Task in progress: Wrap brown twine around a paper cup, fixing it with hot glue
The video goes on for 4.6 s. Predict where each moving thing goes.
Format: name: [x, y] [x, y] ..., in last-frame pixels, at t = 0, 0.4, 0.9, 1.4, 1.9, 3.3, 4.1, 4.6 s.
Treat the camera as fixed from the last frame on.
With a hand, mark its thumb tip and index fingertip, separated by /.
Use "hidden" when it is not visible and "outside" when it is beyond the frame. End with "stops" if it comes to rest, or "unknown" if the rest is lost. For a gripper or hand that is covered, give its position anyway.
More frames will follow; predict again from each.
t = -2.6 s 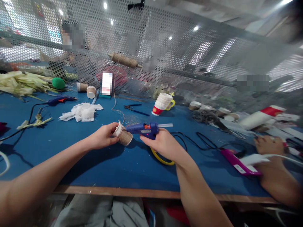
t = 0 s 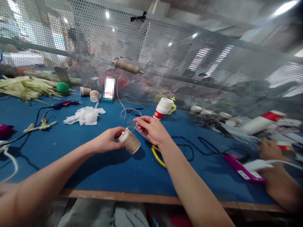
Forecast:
twine-wrapped paper cup: [130, 142] [132, 143] [131, 142] [133, 142] [132, 141] [128, 132] stops
left hand: [125, 146]/[131, 134] [127, 147]/[132, 137] [127, 146]/[131, 138] [127, 146]/[132, 137] [126, 145]/[132, 136] [127, 138]/[127, 132] [124, 135]/[127, 131] [124, 129]/[122, 130]
right hand: [136, 119]/[135, 120] [137, 121]/[137, 123] [137, 122]/[137, 125] [132, 126]/[132, 128] [136, 123]/[137, 125] [126, 141]/[127, 125] stops

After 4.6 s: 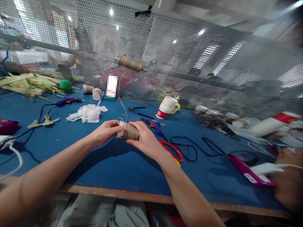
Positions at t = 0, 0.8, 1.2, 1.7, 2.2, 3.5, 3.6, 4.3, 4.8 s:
blue hot glue gun: [153, 125] [153, 122] [156, 117] [145, 130] [144, 132] [143, 134] [143, 133] [145, 131] [145, 131]
left hand: [126, 127]/[124, 128] [124, 139]/[126, 132] [124, 140]/[127, 132] [123, 136]/[125, 130] stops
right hand: [127, 141]/[127, 123] [153, 127]/[154, 128] [150, 123]/[151, 124] [141, 136]/[142, 140] [141, 138]/[144, 143] [141, 140]/[144, 144] [142, 138]/[143, 142] [142, 137]/[144, 141] [143, 137]/[147, 143]

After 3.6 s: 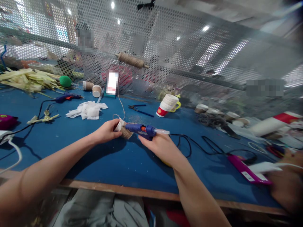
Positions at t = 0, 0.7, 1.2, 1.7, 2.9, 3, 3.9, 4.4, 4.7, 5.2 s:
blue hot glue gun: [143, 130] [145, 128] [145, 128] [145, 129] [145, 130] [145, 130] [147, 126] [145, 129] [143, 131] [147, 124]
right hand: [141, 136]/[143, 139] [142, 134]/[144, 138] [143, 134]/[147, 141] [143, 134]/[149, 142] [144, 136]/[149, 144] [144, 136]/[150, 144] [144, 132]/[148, 140] [143, 135]/[149, 144] [142, 137]/[148, 146] [143, 132]/[149, 141]

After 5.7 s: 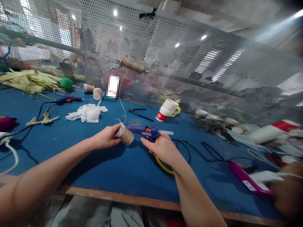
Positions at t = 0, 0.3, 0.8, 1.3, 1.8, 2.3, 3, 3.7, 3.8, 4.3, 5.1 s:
twine-wrapped paper cup: [125, 135] [125, 135] [124, 134] [125, 135] [126, 135] [126, 135] [127, 137] [132, 143] stops
blue hot glue gun: [147, 131] [146, 134] [143, 137] [146, 130] [155, 119] hidden hidden hidden hidden hidden [153, 128]
brown twine strand: [125, 111] [125, 111] [125, 111] [125, 111] [125, 111] [125, 111] [122, 112] [129, 116] stops
left hand: [120, 140]/[124, 134] [120, 140]/[124, 133] [120, 139]/[125, 133] [120, 140]/[124, 134] [120, 140]/[125, 133] [120, 140]/[125, 134] [121, 143]/[127, 136] [125, 148]/[131, 140] stops
right hand: [143, 138]/[148, 146] [142, 142]/[148, 150] [141, 144]/[147, 152] [142, 137]/[148, 145] [148, 125]/[150, 127] unknown

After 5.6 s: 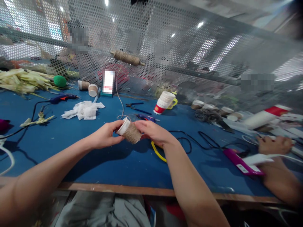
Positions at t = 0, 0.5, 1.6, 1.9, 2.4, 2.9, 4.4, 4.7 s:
twine-wrapped paper cup: [130, 131] [121, 120] [117, 117] [117, 118] [118, 119] stops
blue hot glue gun: [148, 119] [148, 119] [148, 119] [148, 119] [149, 116] [146, 112] stops
red and yellow scissors: [157, 148] [157, 148] [156, 141] [154, 142] [155, 143] [155, 143] [152, 117] [152, 124]
left hand: [124, 138]/[130, 129] [127, 125]/[127, 117] [122, 119]/[122, 114] [121, 119]/[121, 114] [122, 121]/[122, 115] [124, 123]/[123, 117] [120, 116]/[121, 114] [121, 118]/[121, 117]
right hand: [134, 123]/[128, 128] [127, 121]/[124, 117] [162, 144]/[159, 136] [157, 141]/[157, 132] [150, 121]/[153, 122] [147, 117]/[151, 117] [142, 126]/[145, 115] [142, 130]/[144, 119]

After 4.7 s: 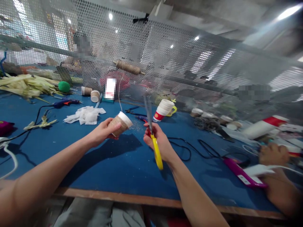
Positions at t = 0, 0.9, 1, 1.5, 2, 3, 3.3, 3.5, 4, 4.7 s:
red and yellow scissors: [152, 131] [142, 136] stops
right hand: [142, 137]/[144, 126] [134, 143]/[139, 130] [134, 143]/[138, 131] [134, 143]/[138, 132] [133, 146]/[139, 132] [135, 142]/[140, 132] stops

